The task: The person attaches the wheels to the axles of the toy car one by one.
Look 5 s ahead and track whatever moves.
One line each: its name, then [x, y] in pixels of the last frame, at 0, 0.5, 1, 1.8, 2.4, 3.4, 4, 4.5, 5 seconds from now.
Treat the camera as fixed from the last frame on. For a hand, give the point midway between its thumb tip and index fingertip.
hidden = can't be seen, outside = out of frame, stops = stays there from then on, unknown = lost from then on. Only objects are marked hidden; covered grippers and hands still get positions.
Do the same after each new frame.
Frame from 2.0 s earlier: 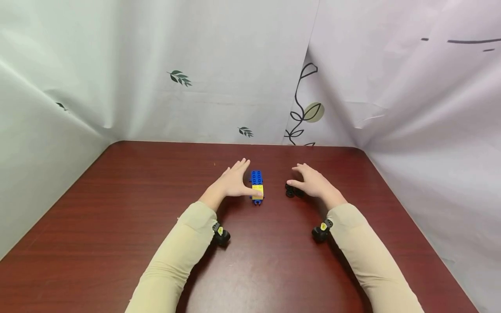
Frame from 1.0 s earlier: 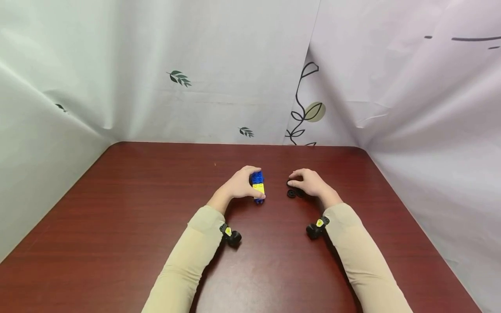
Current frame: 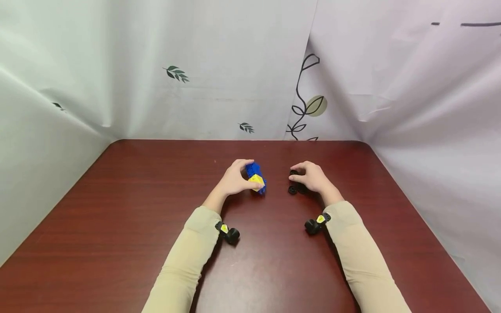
blue and yellow toy car body: [256, 178] [260, 172] [263, 176] [264, 174] [265, 174] [269, 173] stops
black toy wheel: [293, 173] [285, 168] [283, 167] [280, 170] [277, 170] stops
left hand: [253, 173] [257, 165] [260, 171] [261, 172] [262, 171] [266, 171] stops
right hand: [288, 174] [280, 168] [279, 168] [279, 171] [273, 170] [271, 169] [271, 167] stops

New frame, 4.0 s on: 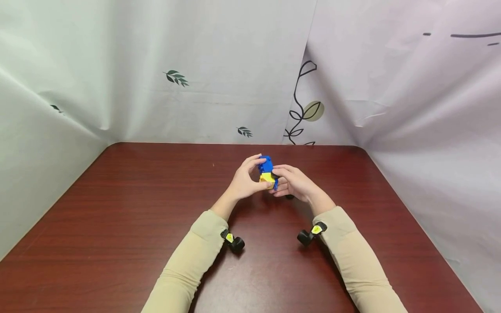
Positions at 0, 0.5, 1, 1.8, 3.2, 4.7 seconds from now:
right hand: [269, 170] [269, 169] [270, 168] [270, 168] [288, 181] [287, 195]

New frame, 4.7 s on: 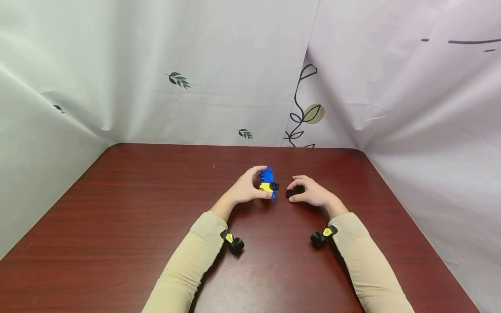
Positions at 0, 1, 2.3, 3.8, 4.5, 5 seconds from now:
blue and yellow toy car body: [268, 183] [268, 184] [271, 185] [276, 186] [280, 186] [280, 186]
black toy wheel: [274, 186] [274, 186] [278, 188] [282, 191] [286, 193] [287, 192]
black toy wheel: [290, 194] [295, 181] [286, 173] [279, 169] stops
left hand: [266, 181] [266, 181] [269, 183] [274, 183] stops
right hand: [286, 196] [291, 181] [284, 174] [277, 169] stops

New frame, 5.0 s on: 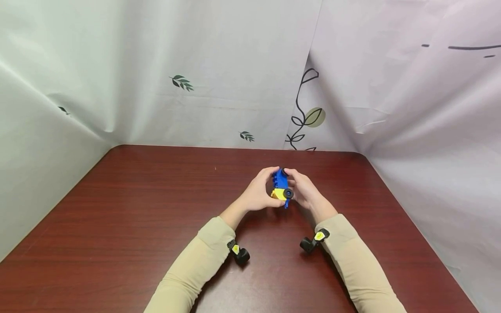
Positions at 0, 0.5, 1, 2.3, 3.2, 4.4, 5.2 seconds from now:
blue and yellow toy car body: [282, 188] [282, 188] [282, 189] [279, 183] [273, 177] [266, 178] [267, 182]
black toy wheel: [288, 194] [288, 194] [289, 196] [283, 196] [276, 190] hidden hidden
black toy wheel: [283, 172] [284, 172] [284, 173] [285, 170] [280, 178] [273, 188] hidden
left hand: [279, 185] [279, 185] [280, 186] [278, 181] [265, 171] [261, 173] [263, 177]
right hand: [281, 172] [280, 171] [280, 172] [279, 171] [275, 174] [281, 176] [298, 185]

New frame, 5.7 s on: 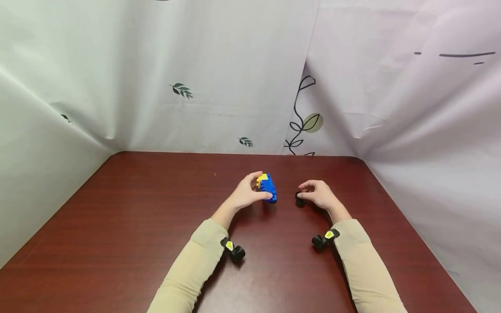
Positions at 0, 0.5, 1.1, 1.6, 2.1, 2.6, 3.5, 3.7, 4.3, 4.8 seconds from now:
blue and yellow toy car body: [267, 188] [268, 188] [267, 189] [267, 189] [269, 189] [270, 190] [276, 191] [277, 192] stops
black toy wheel: [299, 195] [301, 193] [301, 192] [298, 183] [295, 178] [290, 177] [283, 175] stops
right hand: [297, 193] [296, 192] [297, 193] [295, 184] [291, 179] [287, 179] [282, 177] [280, 177] [279, 177] [283, 173]

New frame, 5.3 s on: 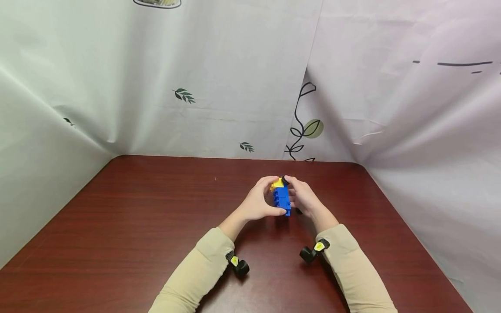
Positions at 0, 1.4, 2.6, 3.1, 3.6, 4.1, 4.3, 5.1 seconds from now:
black toy wheel: [285, 181] [285, 183] [283, 182] [279, 180] [276, 182] stops
right hand: [280, 181] [280, 183] [279, 182] [283, 179] [291, 190] [295, 199] [297, 203] [296, 211]

